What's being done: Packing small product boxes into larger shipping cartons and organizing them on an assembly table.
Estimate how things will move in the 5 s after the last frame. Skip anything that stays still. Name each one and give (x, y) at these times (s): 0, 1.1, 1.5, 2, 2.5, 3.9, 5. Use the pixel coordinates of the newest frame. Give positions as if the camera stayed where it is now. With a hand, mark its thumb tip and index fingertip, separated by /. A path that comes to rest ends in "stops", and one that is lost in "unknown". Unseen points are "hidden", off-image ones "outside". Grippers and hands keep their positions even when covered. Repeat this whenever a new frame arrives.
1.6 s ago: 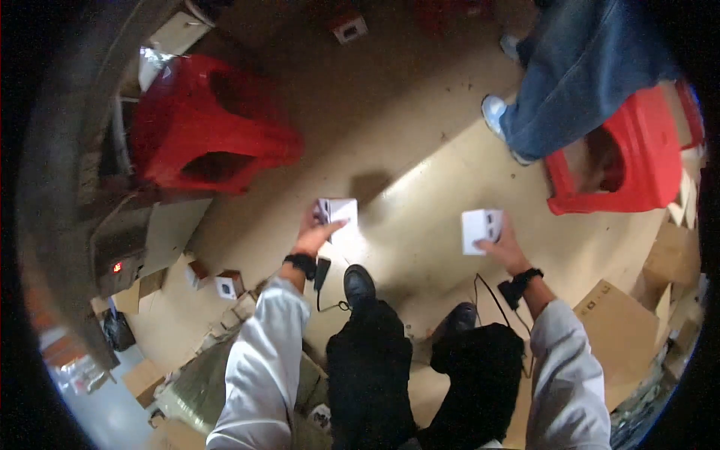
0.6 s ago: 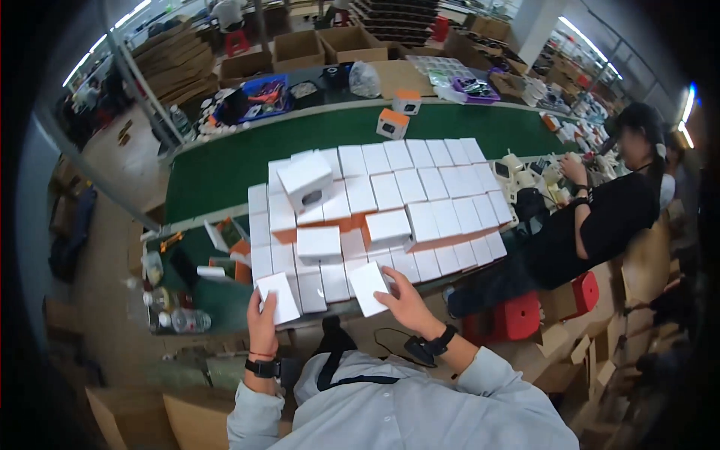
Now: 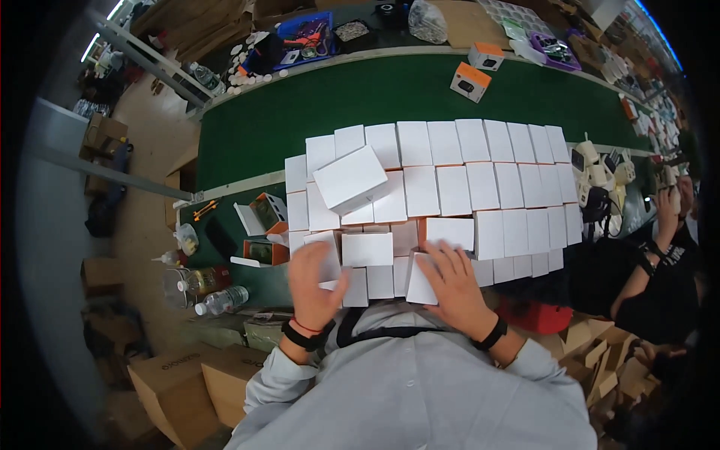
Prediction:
small white and orange product box: (425, 279) (417, 287) (417, 287) (413, 293) (436, 288) (399, 251) hidden
small white and orange product box: (367, 249) (380, 249) (384, 259) (387, 263) hidden (344, 258) hidden
small white and orange product box: (448, 234) (444, 243) (459, 239) (455, 245) (455, 245) (428, 249) hidden
left hand: (337, 268)/(312, 240) (394, 269)/(373, 228) (390, 285)/(383, 235) (394, 270)/(381, 224) (416, 260)/(424, 211) (365, 272)/(330, 244) (363, 354)/(350, 348)
right hand: (428, 301)/(423, 255) (449, 254)/(447, 222) (451, 257)/(478, 219) (422, 298)/(403, 290) (426, 305)/(441, 266) (418, 279)/(418, 235) (353, 302)/(350, 294)

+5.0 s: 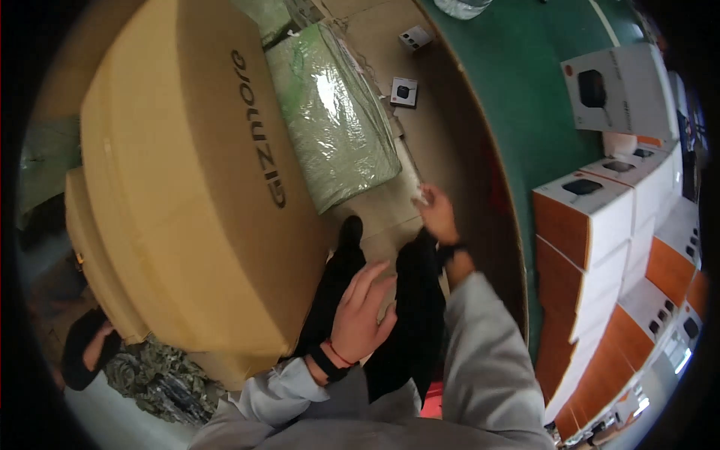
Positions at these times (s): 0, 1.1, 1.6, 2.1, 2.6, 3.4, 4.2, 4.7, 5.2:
small white and orange product box: (415, 39) (415, 39) (412, 41) (409, 43) (406, 84) (420, 190) (419, 192) (430, 208) (423, 204)
small white and orange product box: (404, 92) (404, 92) (404, 92) (404, 92) (404, 92) (404, 92) (404, 92) (443, 208) (456, 243)
small white and orange product box: hidden hidden hidden hidden hidden (550, 250) (488, 246) (450, 228) (459, 216)
left hand: (388, 304)/(390, 278) (379, 183)/(363, 167) (359, 160)/(354, 141) (331, 111)/(331, 91) (337, 129)/(346, 111) (364, 186)/(376, 174) (417, 204)/(416, 171) (436, 206)/(430, 195) (432, 211)/(414, 176)
right hand: (409, 202)/(415, 191) (431, 178)/(429, 151) (404, 85)/(409, 67) (396, 63)/(405, 46) (397, 100)/(414, 75) (536, 249)/(540, 247) (498, 245)/(502, 237) (451, 227)/(453, 220) (463, 217)/(459, 204)

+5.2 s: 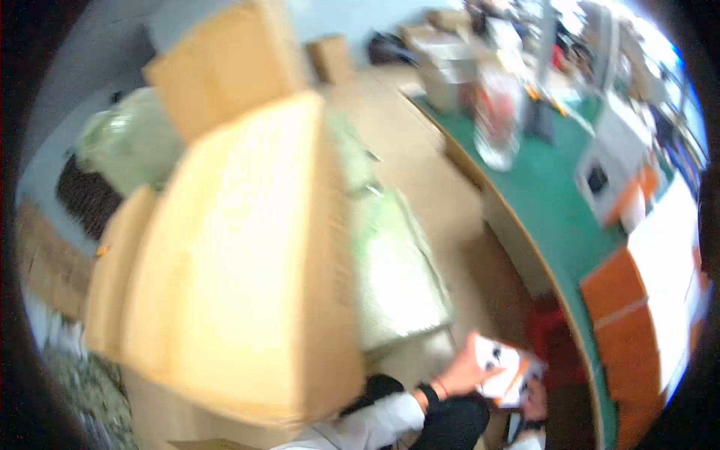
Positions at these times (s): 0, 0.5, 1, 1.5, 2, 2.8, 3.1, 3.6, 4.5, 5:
small white and orange product box: (489, 360) (491, 392) hidden hidden hidden (689, 248) hidden hidden hidden hidden
small white and orange product box: (510, 401) (545, 428) hidden hidden hidden hidden hidden hidden hidden hidden
small white and orange product box: (522, 380) (526, 417) hidden hidden hidden hidden hidden hidden (697, 217) (687, 210)
left hand: (499, 365)/(481, 333) (486, 411)/(478, 351) unknown
right hand: (527, 379)/(522, 370) (518, 427)/(536, 393) unknown

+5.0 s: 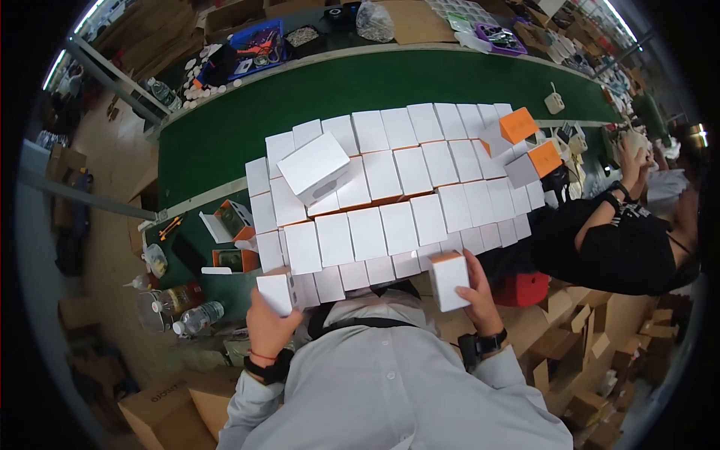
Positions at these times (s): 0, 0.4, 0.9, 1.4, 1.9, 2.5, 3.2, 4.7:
small white and orange product box: (449, 281) (434, 264) (448, 285) (436, 157) (450, 170) (441, 168) (435, 148) (419, 146)
small white and orange product box: (277, 292) (293, 307) (311, 308) (390, 173) (407, 177) hidden hidden hidden
small product box with orange top: (511, 130) (511, 130) (511, 130) (511, 130) (521, 138) (498, 131) (457, 124) (452, 123)
small product box with orange top: (536, 163) (536, 163) (536, 163) (536, 163) (536, 169) (514, 156) (473, 155) (445, 165)
left hand: (294, 307)/(268, 283) (298, 329)/(276, 300) (305, 334)/(304, 290) (403, 225)/(367, 174) (430, 226)/(384, 180) (435, 206)/(430, 134) (428, 164)/(443, 104) (433, 184)/(427, 121)
right hand: (458, 287)/(460, 252) (449, 266)/(457, 249) (461, 297)/(471, 255) (433, 195)/(457, 142) (530, 183)/(538, 132) (519, 164)/(496, 118) (430, 169)/(422, 132) (451, 193)/(464, 146)

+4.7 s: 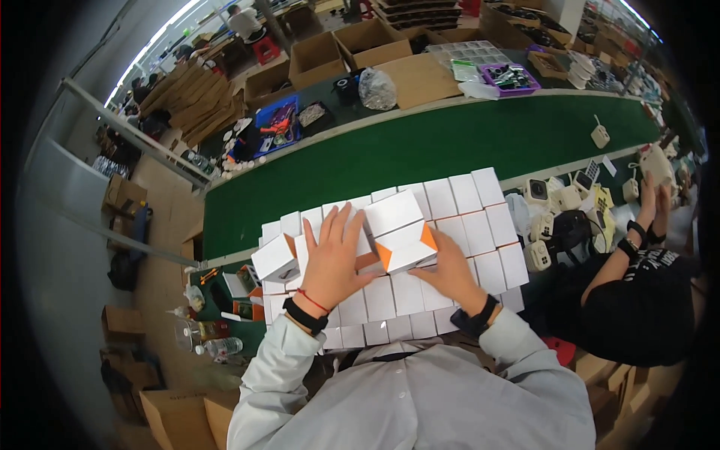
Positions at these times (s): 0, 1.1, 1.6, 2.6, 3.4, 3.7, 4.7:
small product box with orange top: (393, 213) (396, 211) (413, 209) (413, 209) (413, 209) hidden hidden
left hand: (375, 272)/(361, 218) (287, 273)/(265, 245) (295, 279)/(267, 262) (312, 298)/(293, 283) (368, 367)/(373, 359) (414, 392)/(421, 386) (455, 430)/(465, 423)
right hand: (411, 275)/(425, 226) (418, 271)/(402, 229) (430, 255)/(435, 185) (450, 260)/(470, 224) (396, 426)/(413, 417) (416, 449)/(431, 446) (435, 437)/(427, 434)

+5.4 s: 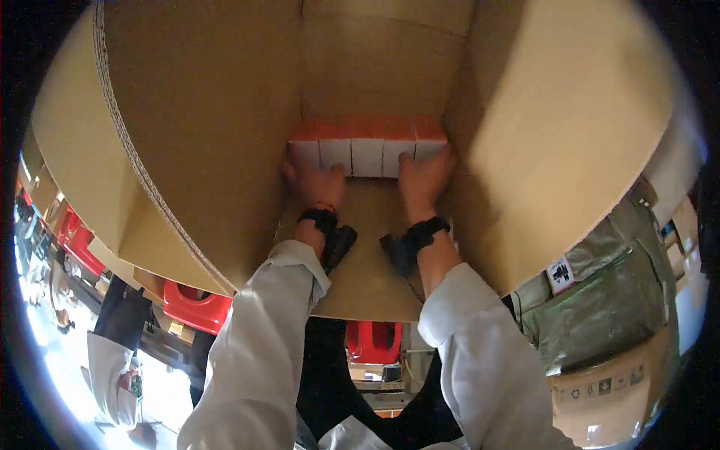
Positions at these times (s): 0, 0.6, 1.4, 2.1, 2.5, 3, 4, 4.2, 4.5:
row of white and orange product boxes: (367, 148) (369, 148) (377, 148) (382, 126) (381, 134) outside outside outside (338, 449)
left hand: (340, 170)/(295, 146) (322, 151)/(320, 127) (331, 157)/(337, 127) (332, 146)/(344, 102) (323, 164)/(328, 114) outside outside outside (359, 444)/(350, 448)
right hand: (407, 158)/(452, 146) (411, 162)/(391, 135) (416, 155)/(396, 129) (431, 133)/(409, 98) (449, 139)/(414, 92) outside outside outside (324, 447)/outside

